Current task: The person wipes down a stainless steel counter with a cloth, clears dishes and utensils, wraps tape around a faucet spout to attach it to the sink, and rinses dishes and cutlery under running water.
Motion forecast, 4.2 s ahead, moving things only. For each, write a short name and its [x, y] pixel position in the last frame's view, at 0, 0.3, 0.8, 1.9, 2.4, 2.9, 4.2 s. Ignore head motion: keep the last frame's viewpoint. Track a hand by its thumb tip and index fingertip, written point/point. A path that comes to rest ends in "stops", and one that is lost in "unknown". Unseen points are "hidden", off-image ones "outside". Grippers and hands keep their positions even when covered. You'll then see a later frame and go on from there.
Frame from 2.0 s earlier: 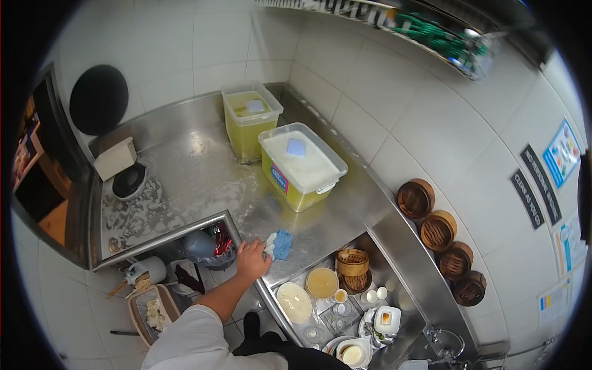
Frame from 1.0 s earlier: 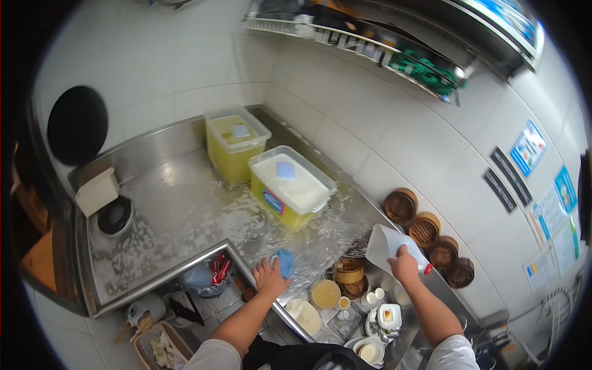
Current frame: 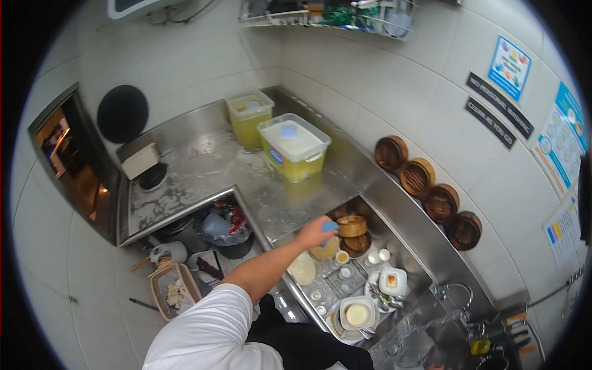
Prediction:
blue and white cloth: [329, 227] [355, 241] [326, 209] hidden hidden [204, 134] [124, 199]
left hand: [336, 231]/[330, 223] [347, 249]/[349, 235] [181, 202]/[182, 198] unknown
right hand: [432, 359]/[435, 361] [378, 267]/[378, 258] [306, 191]/[300, 192] unknown

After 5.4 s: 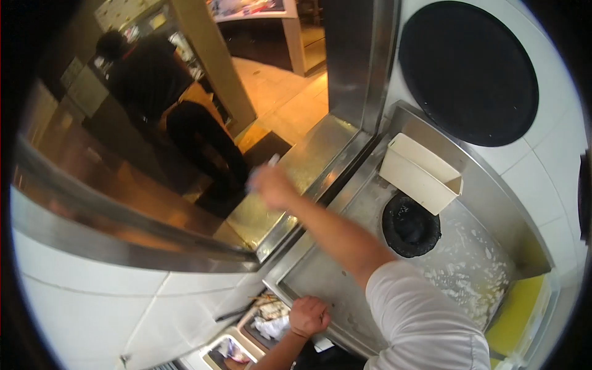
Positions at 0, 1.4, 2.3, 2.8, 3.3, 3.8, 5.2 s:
blue and white cloth: [259, 176] [285, 281] [394, 345] outside [444, 362] outside [335, 303]
left hand: [325, 310]/[325, 306] [328, 309]/[329, 307] [338, 330]/[340, 325] [438, 354]/[435, 346] [441, 357]/[444, 346] outside [324, 279]/[316, 265]
right hand: [262, 185]/[261, 184] [300, 264]/[302, 263] [395, 351]/[402, 341] outside outside outside [361, 333]/[363, 321]

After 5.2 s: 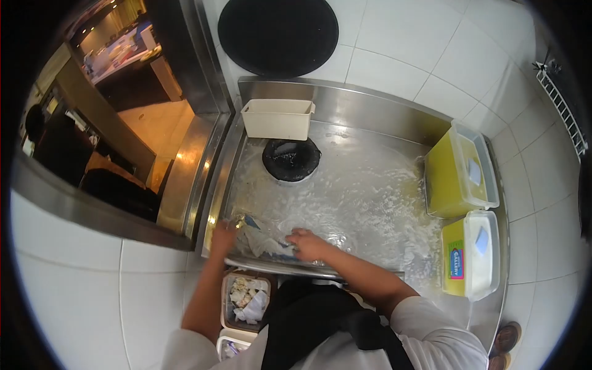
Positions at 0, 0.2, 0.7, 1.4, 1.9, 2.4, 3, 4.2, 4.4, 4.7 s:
blue and white cloth: [259, 239] [266, 231] [322, 213] [429, 266] [419, 347] [441, 305] [432, 284] outside outside outside
white plate with orange food scraps, spoon and fork: hidden hidden hidden [327, 230] [327, 230] [327, 230] [320, 226] [439, 329] outside outside
left hand: [240, 225]/[232, 220] [276, 226]/[249, 220] [340, 199]/[334, 176] [430, 267]/[440, 255] [432, 338]/[440, 334] [441, 297]/[443, 287] [305, 222]/[297, 221] [449, 318]/[448, 310] [441, 359]/[441, 354] outside
right hand: [294, 251]/[289, 241] [290, 258]/[285, 255] [316, 232]/[318, 222] [417, 281]/[417, 276] [410, 354]/[414, 352] [438, 316]/[443, 310] [446, 290]/[448, 278] outside outside outside

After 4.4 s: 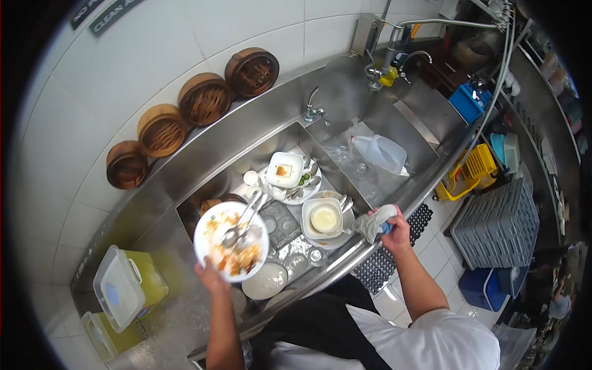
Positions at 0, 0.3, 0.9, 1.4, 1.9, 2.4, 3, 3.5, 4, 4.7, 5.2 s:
blue and white cloth: [376, 223] [371, 213] [352, 194] [268, 245] [198, 351] [195, 359] [196, 362] [202, 341] [301, 301] [341, 224] [336, 196]
white plate with orange food scraps, spoon and fork: [231, 241] [278, 185] [290, 173] stops
white plate with sauce smears: hidden hidden hidden outside outside outside outside outside outside [264, 199] [290, 168]
bunch of metal spoons and forks: hidden hidden hidden outside outside outside outside outside outside [270, 196] [296, 160]
left hand: [205, 254]/[203, 255] [252, 190]/[250, 193] [278, 183]/[273, 192] [199, 352]/[196, 350] outside outside outside outside outside [237, 204]/[235, 206] [268, 172]/[263, 176]
right hand: [390, 220]/[385, 206] [385, 208]/[380, 196] [363, 196]/[353, 184] [274, 237]/[263, 234] [193, 346]/[184, 343] [191, 356]/[183, 352] [192, 359]/[183, 355] [205, 343]/[196, 334] [307, 301]/[303, 289] [350, 226]/[339, 215] [347, 200]/[334, 190]

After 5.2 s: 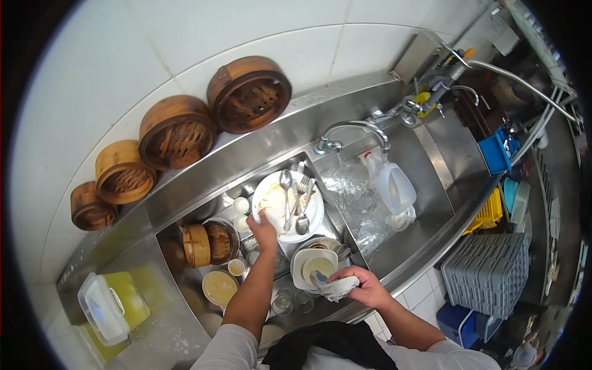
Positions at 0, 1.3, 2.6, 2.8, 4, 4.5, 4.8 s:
blue and white cloth: [337, 286] [178, 347] outside outside [177, 336] outside outside
left hand: [261, 209]/[255, 211] [190, 354]/[181, 343] outside outside [156, 337]/[147, 330] outside outside
right hand: [348, 291]/[336, 281] [181, 354]/[169, 346] outside outside [187, 334]/[177, 321] outside outside

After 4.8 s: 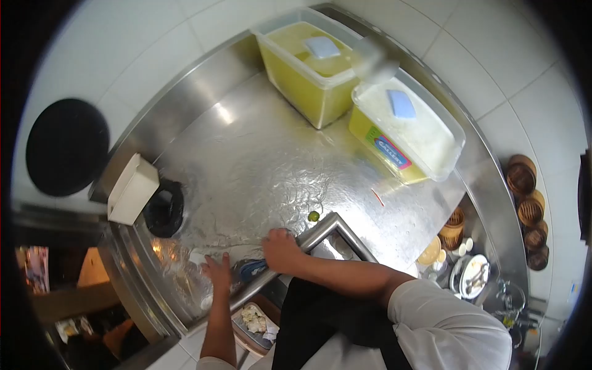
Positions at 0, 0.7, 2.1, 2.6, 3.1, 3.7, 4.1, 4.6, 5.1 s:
blue and white cloth: [240, 261] [346, 191] [207, 299] [204, 276] [224, 196] [378, 224] [434, 270] [309, 231] [226, 279]
left hand: [221, 251]/[206, 251] [356, 187]/[368, 174] [179, 301]/[172, 303] [190, 246]/[171, 242] [232, 148]/[226, 132] [390, 202]/[401, 189] [443, 247]/[449, 244] [258, 227]/[252, 219] [202, 261]/[186, 276]
right hand: [268, 251]/[269, 243] [345, 212]/[344, 203] [214, 288]/[209, 285] [218, 274]/[214, 273] [233, 209]/[230, 206] [386, 223]/[389, 222] [436, 269]/[437, 267] [345, 234]/[347, 230] [239, 273]/[232, 269]

